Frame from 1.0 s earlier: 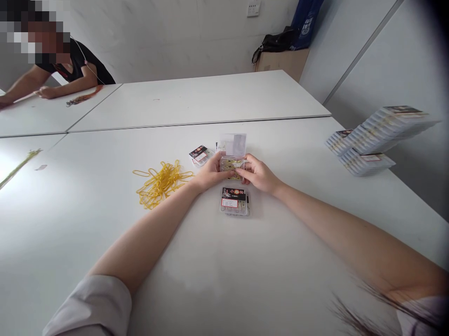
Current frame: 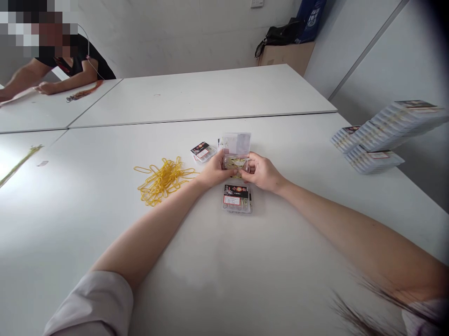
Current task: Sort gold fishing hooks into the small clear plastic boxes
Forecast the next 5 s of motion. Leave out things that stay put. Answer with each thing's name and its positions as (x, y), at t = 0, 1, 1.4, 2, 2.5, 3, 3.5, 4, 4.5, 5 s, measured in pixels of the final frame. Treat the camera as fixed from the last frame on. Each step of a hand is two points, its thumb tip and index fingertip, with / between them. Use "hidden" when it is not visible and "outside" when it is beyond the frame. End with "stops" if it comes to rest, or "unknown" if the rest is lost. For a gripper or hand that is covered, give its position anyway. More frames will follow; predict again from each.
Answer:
left hand: (241, 173)/(235, 157) (241, 169)/(238, 155) (240, 167)/(237, 154) (242, 171)/(238, 155) (241, 172)/(238, 157) (242, 173)/(240, 158) (240, 173)/(238, 157) (241, 173)/(238, 154) (241, 174)/(239, 157) (234, 163)/(238, 156)
right hand: (236, 174)/(236, 162) (239, 165)/(238, 158) (241, 165)/(237, 157) (238, 170)/(236, 158) (238, 170)/(235, 157) (239, 171)/(235, 156) (237, 174)/(235, 158) (238, 174)/(235, 159) (238, 172)/(235, 158) (234, 176)/(235, 156)

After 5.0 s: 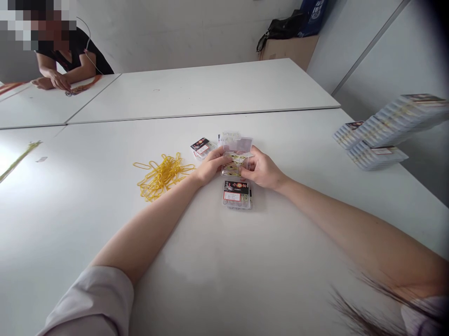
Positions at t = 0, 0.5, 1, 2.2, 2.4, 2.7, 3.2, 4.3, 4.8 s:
left hand: (234, 159)/(238, 152) (235, 157)/(237, 152) (236, 158)/(238, 151) (238, 160)/(239, 152) (240, 165)/(241, 152) (242, 170)/(242, 154) stops

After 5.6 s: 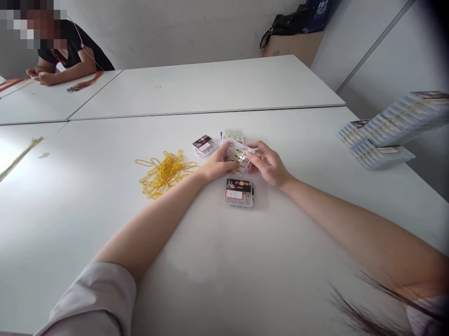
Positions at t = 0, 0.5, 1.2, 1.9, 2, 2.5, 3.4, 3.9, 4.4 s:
clear plastic hook box with labeled hinged lid: (240, 157) (241, 156) (231, 149) (234, 145) (236, 146) (238, 147) (232, 147) (234, 146) (234, 154)
left hand: (240, 166)/(243, 146) (243, 167)/(243, 152) (225, 138)/(234, 142) (226, 136)/(233, 137) (227, 137)/(234, 138) (228, 138)/(235, 138) (227, 139)/(232, 142) (219, 138)/(230, 141) (202, 138)/(223, 145)
right hand: (246, 154)/(244, 152) (250, 150)/(245, 152) (251, 149)/(245, 145) (244, 154)/(242, 164) (242, 155)/(243, 165) (240, 158)/(245, 164) (248, 151)/(253, 157) (251, 145)/(252, 152) (248, 146)/(249, 153)

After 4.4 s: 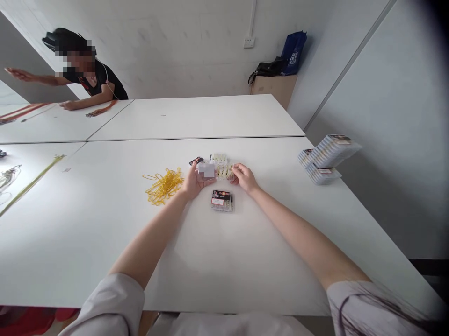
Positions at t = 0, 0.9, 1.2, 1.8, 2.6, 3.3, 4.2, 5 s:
left hand: (197, 160)/(212, 165) (195, 168)/(207, 165) (197, 171)/(207, 166) (196, 170)/(208, 168) (212, 177)/(213, 172) (214, 179)/(216, 172) (215, 179)/(218, 176) (216, 179)/(222, 176)
right hand: (229, 167)/(231, 172) (229, 172)/(227, 172) (231, 173)/(228, 171) (230, 174)/(227, 172) (231, 175)/(227, 174) (226, 177)/(223, 174) (225, 178)/(229, 183) (225, 182)/(230, 185)

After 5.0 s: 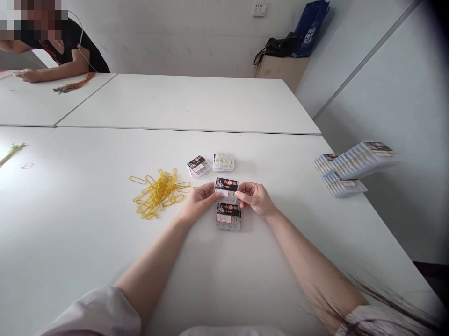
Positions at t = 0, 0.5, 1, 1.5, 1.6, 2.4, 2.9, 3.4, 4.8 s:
left hand: (224, 193)/(229, 185) (225, 193)/(229, 185) (226, 194)/(231, 187) (223, 191)/(226, 183) (222, 190)/(225, 182) (216, 187)/(219, 177) (217, 187)/(219, 178) (218, 188)/(217, 175) (221, 188)/(230, 187)
right hand: (234, 193)/(238, 196) (234, 192)/(239, 195) (234, 195)/(240, 197) (233, 193)/(235, 196) (232, 194)/(234, 200) (234, 190)/(235, 198) (234, 190)/(235, 198) (230, 199)/(236, 169) (224, 199)/(231, 173)

